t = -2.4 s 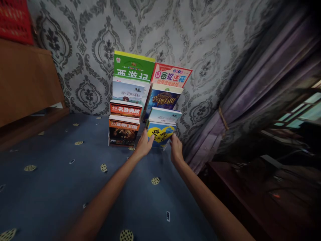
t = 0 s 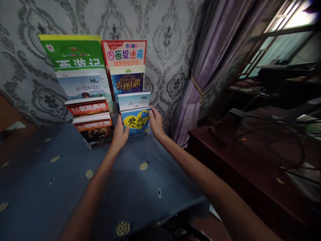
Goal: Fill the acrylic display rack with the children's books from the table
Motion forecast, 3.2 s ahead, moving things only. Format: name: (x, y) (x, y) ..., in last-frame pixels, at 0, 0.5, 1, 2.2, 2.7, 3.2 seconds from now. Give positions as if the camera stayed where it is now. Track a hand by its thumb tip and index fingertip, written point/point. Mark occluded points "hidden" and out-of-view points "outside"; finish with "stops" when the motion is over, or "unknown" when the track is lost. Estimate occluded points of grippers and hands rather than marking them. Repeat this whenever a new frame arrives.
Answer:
left hand: (129, 126)/(123, 112) (128, 131)/(122, 118) (125, 135)/(120, 122) unknown
right hand: (149, 109)/(146, 105) (150, 121)/(147, 116) (148, 125)/(146, 119) (148, 121)/(146, 117) (150, 112)/(148, 105) (146, 109)/(141, 105)

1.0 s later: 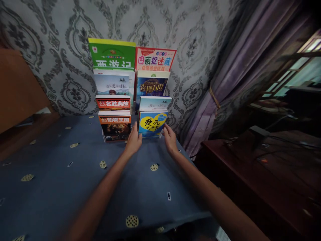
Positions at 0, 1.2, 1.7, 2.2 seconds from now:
right hand: (164, 127)/(161, 122) (165, 124)/(162, 120) (169, 115)/(167, 109) (165, 112)/(161, 108)

